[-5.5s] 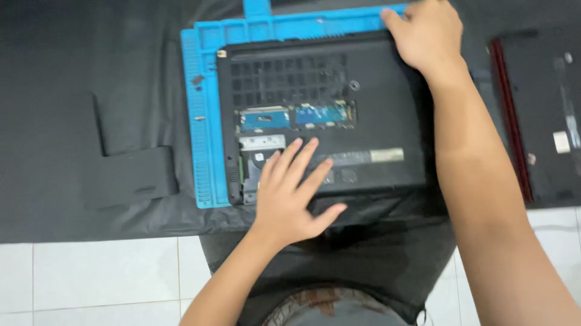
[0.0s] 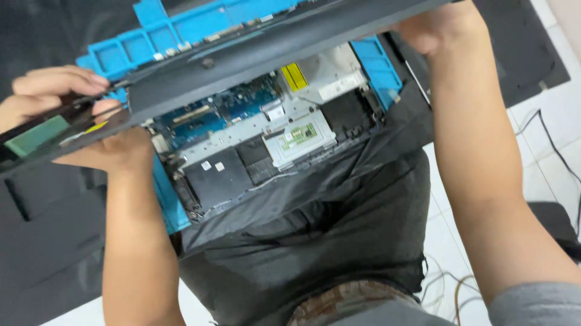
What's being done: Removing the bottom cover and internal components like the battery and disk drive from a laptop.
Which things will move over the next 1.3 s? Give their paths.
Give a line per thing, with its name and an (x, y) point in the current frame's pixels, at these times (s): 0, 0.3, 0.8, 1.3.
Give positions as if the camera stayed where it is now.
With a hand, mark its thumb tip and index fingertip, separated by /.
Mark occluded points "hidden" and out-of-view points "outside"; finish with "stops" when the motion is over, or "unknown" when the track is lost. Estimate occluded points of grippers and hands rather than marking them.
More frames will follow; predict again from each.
black laptop bottom cover: (245, 68) (139, 28) outside (203, 21)
left hand: (113, 101)/(87, 96) (47, 97)/outside (40, 80)/(6, 80) (84, 67)/(43, 54)

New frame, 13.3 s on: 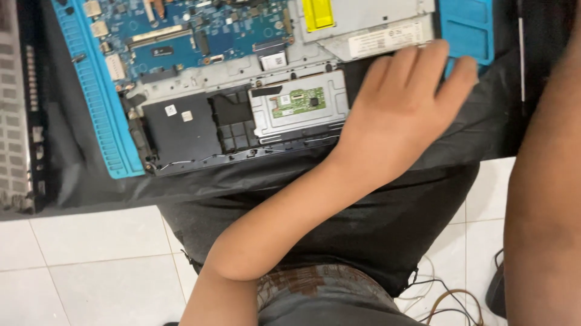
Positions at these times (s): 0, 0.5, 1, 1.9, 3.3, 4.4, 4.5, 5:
small black laptop speaker: hidden (420, 65) (400, 67) (436, 50) hidden hidden hidden hidden
thin blue and white speaker wire: (263, 152) (263, 152) (263, 152) (378, 92) (346, 129) (290, 140) (289, 142) (301, 143)
left hand: (432, 87)/(456, 60) (425, 102)/(425, 82) (404, 96)/(386, 80) (352, 159)/(348, 120) (335, 147)/(341, 127) (323, 190)/(325, 162) (324, 197)/(331, 176) (326, 188)/(331, 177)

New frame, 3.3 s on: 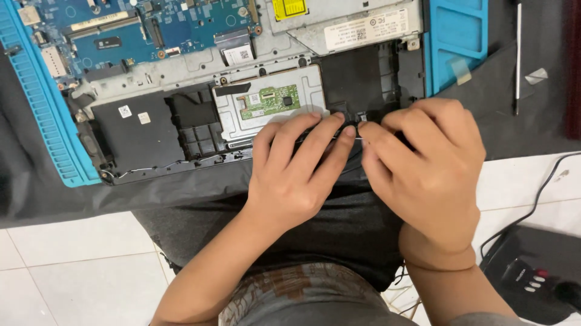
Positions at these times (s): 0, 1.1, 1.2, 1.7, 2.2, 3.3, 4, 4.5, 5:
thin blue and white speaker wire: (358, 138) (290, 147) (289, 150) (303, 152) (308, 155) (307, 156) (296, 159) (285, 156) (228, 162)
left hand: (338, 150)/(346, 128) (321, 192)/(325, 163) (322, 201)/(331, 179) (324, 191)/(330, 179) (315, 190)/(313, 186) (308, 188)/(311, 181) (318, 194)/(320, 178) (285, 211)/(290, 194) (284, 209)/(290, 186)
right hand: (369, 137)/(365, 125) (336, 144)/(344, 140) (344, 143)/(350, 138) (332, 160)/(335, 146) (319, 172)/(308, 157) (313, 176)/(308, 160) (373, 140)/(393, 127) (381, 144)/(387, 145) (321, 158)/(322, 156)

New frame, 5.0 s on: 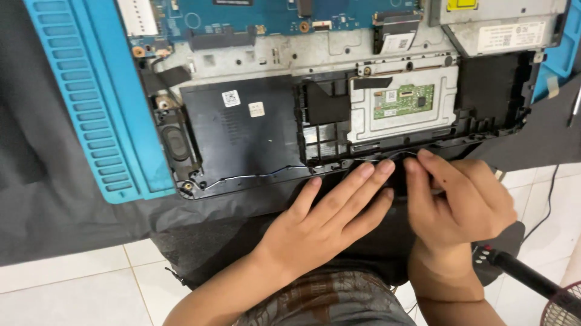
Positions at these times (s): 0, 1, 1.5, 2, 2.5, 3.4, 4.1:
thin blue and white speaker wire: (401, 154) (399, 163) (385, 166) (367, 188) (334, 194) (301, 220) (295, 209)
left hand: (367, 208)/(380, 184) (367, 206)/(380, 186) (353, 218)/(365, 196) (339, 233)/(349, 208) (333, 231)/(340, 209) (319, 229)/(307, 213) (291, 228)/(259, 195)
right hand: (414, 156)/(427, 154) (413, 157)/(430, 164) (395, 169)/(411, 169) (374, 190)/(385, 185) (341, 192)/(346, 191) (307, 229)/(312, 228) (336, 229)/(342, 223)

